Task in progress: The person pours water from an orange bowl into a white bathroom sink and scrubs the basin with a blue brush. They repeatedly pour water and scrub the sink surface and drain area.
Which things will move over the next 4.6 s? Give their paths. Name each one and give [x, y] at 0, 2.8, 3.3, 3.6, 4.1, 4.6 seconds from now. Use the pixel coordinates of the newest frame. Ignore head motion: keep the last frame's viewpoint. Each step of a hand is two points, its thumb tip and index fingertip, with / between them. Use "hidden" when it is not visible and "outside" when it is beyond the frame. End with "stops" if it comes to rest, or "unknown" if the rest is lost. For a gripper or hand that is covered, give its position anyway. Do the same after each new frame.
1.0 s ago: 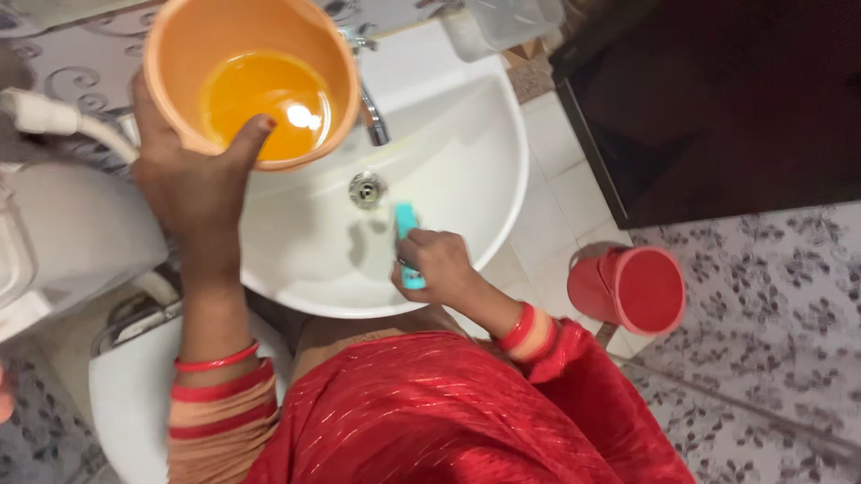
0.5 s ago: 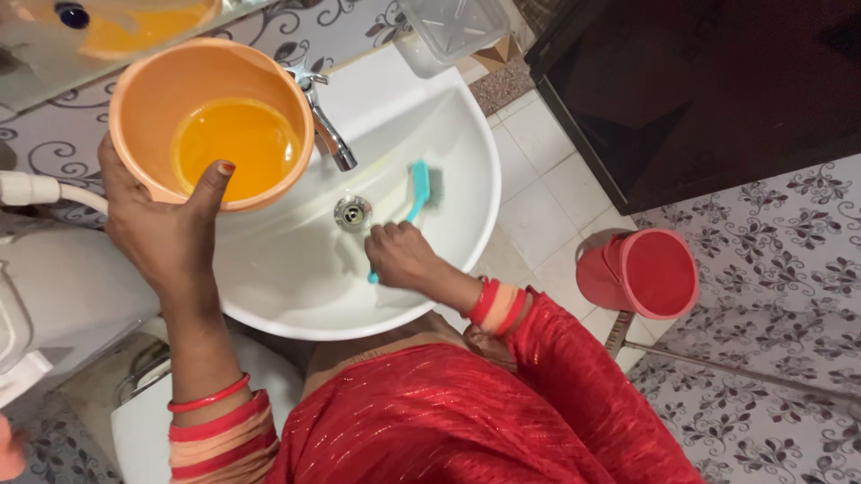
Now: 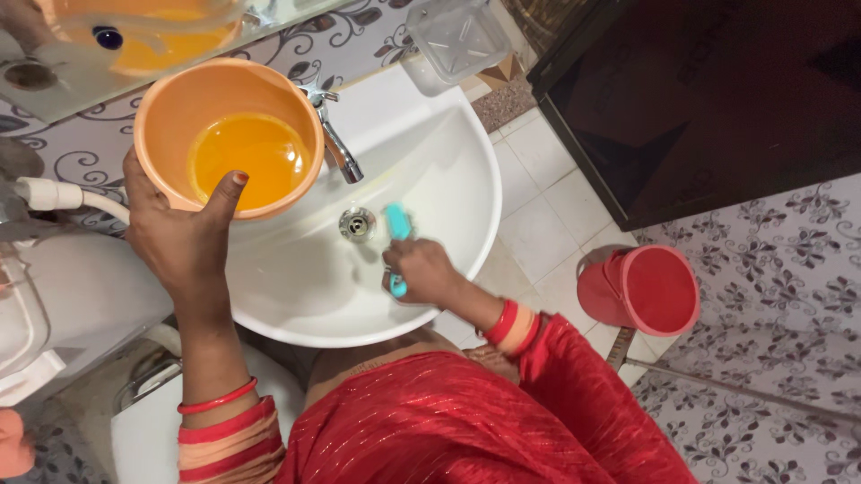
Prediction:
orange plastic bowl: [229, 140] hidden hidden hidden [238, 131] [252, 132]
turquoise scrub brush: [398, 249] [398, 300] [410, 307] [436, 248] [420, 261] [417, 247]
right hand: [393, 277]/[399, 269] [446, 287]/[431, 277] [449, 304]/[438, 295] [455, 275]/[448, 266] [425, 277]/[428, 269] [416, 264]/[418, 257]

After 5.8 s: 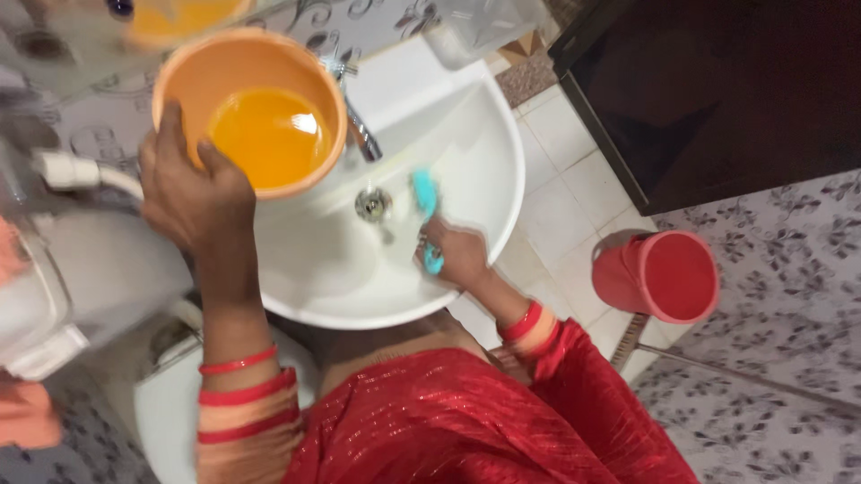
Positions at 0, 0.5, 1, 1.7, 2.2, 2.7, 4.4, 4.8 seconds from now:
orange plastic bowl: [250, 113] [243, 142] [244, 137] [243, 133] [253, 134] [262, 135] [255, 142] [255, 138]
turquoise scrub brush: [429, 222] [411, 238] [374, 290] [418, 277] [434, 251] [437, 223] [416, 270] [412, 265]
left hand: [202, 148]/[167, 103] [181, 153]/[158, 143] [182, 151]/[160, 137] [186, 157]/[157, 131] unknown
right hand: [417, 253]/[422, 239] [404, 287]/[405, 278] [389, 290]/[387, 284] [434, 274]/[428, 268] [447, 261]/[445, 258] [435, 262]/[438, 252] [453, 261]/[443, 253] [444, 271]/[439, 263]

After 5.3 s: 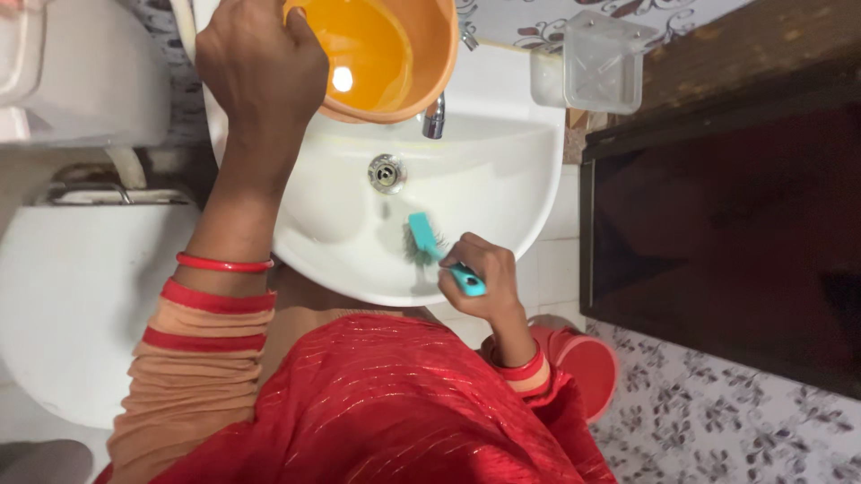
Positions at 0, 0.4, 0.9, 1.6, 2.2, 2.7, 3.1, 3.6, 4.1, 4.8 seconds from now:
orange plastic bowl: [366, 43] [372, 18] [386, 28] [385, 33] [382, 44] [378, 39] [373, 31] [378, 35] [384, 34] [385, 17]
turquoise scrub brush: [443, 255] [435, 226] [439, 229] [463, 208] [425, 254] [421, 232] [415, 247] [424, 251] [427, 228] [455, 231]
left hand: [289, 19]/[282, 2] [313, 30]/outside [332, 40]/outside [333, 43]/outside [322, 24]/outside [324, 16]/outside [321, 24]/outside [324, 24]/outside [321, 18]/outside [334, 27]/outside
right hand: [442, 263]/[446, 256] [394, 235]/[406, 236] [396, 245]/[403, 237] [417, 236]/[425, 234] [427, 274]/[431, 263] [420, 261]/[426, 256] [433, 256]/[430, 245] [443, 247]/[438, 234] [415, 249]/[421, 244] [421, 246]/[430, 246]

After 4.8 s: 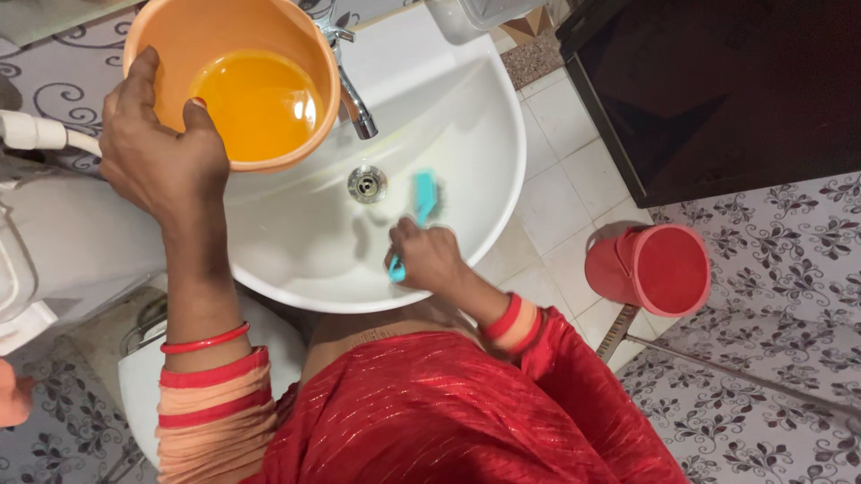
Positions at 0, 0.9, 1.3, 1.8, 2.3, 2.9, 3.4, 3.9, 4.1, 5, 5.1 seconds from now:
orange plastic bowl: [231, 78] [253, 92] [251, 97] [250, 98] [244, 95] [237, 91] [233, 77] [225, 76] [225, 83] [238, 87] [239, 79]
turquoise scrub brush: [417, 226] [451, 195] [464, 172] [433, 188] [446, 241] [400, 231] [359, 269] [349, 231] [346, 270] [320, 252] [321, 235]
left hand: [192, 114]/[145, 57] [166, 125]/[157, 65] [158, 132]/[153, 97] [152, 128]/[148, 123] unknown
right hand: [392, 255]/[401, 250] [455, 231]/[453, 221] [473, 216]/[464, 205] [452, 222]/[444, 216] [466, 244]/[461, 245] [423, 251]/[417, 245] [378, 274]/[376, 265] [364, 265]/[361, 251] [361, 297]/[353, 272] [371, 292]/[351, 273] [374, 278]/[357, 262]

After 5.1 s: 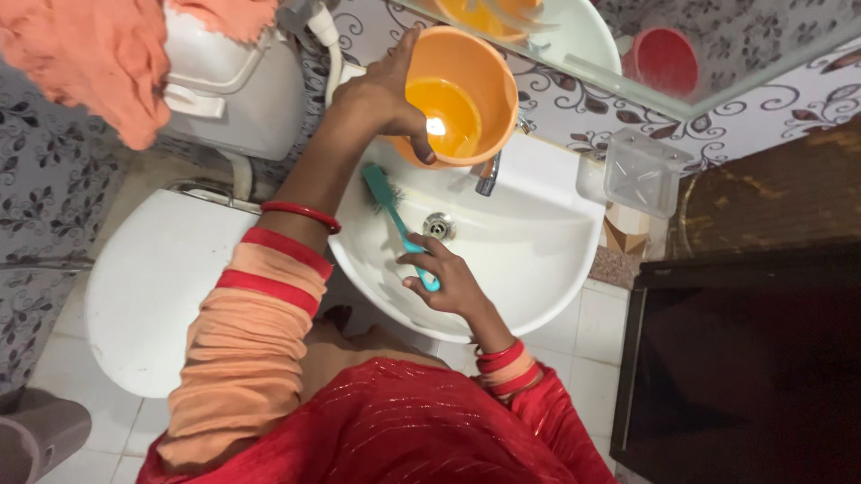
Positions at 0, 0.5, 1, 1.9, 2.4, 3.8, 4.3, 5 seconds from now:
turquoise scrub brush: [401, 229] [399, 233] [421, 245] [433, 250] [429, 263] [442, 304] [441, 288] [486, 262]
left hand: [418, 161]/[405, 29] [416, 159]/[401, 24] [424, 158]/[405, 35] [422, 163]/[401, 32] [426, 160]/[405, 56] [417, 157]/[412, 29] [412, 155]/[396, 17] [420, 146]/[395, 15]
right hand: [409, 288]/[407, 268] [408, 282]/[407, 267] [439, 284]/[431, 268] [462, 291]/[453, 280] [470, 296]/[459, 282] [408, 322]/[416, 305] [408, 298]/[416, 289] [467, 292]/[474, 288]

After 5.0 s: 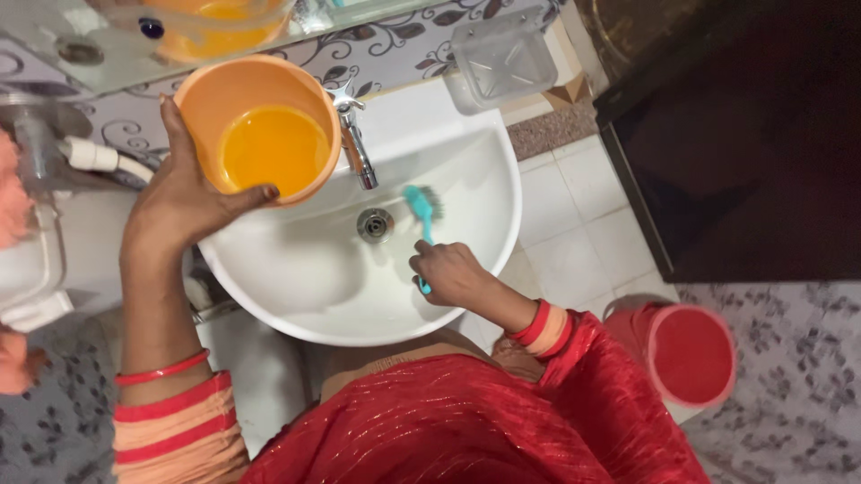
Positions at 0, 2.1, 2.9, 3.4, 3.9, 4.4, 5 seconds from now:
orange plastic bowl: [257, 130] [282, 128] [261, 111] [248, 111] [237, 116] [237, 123] [241, 126]
turquoise scrub brush: [425, 238] [411, 286] [342, 256] [308, 268] [295, 269] [312, 270] [376, 276]
left hand: [276, 194]/[154, 95] [206, 139]/[202, 143] [277, 146]/[185, 96] [285, 195]/[143, 83] [272, 190]/[154, 97] [276, 190]/[132, 94] [275, 191]/[143, 99]
right hand: [426, 276]/[430, 268] [439, 291]/[428, 283] [357, 298]/[352, 277] [327, 307]/[320, 279] [325, 314]/[324, 282] [347, 293]/[351, 282] [405, 277]/[400, 270]

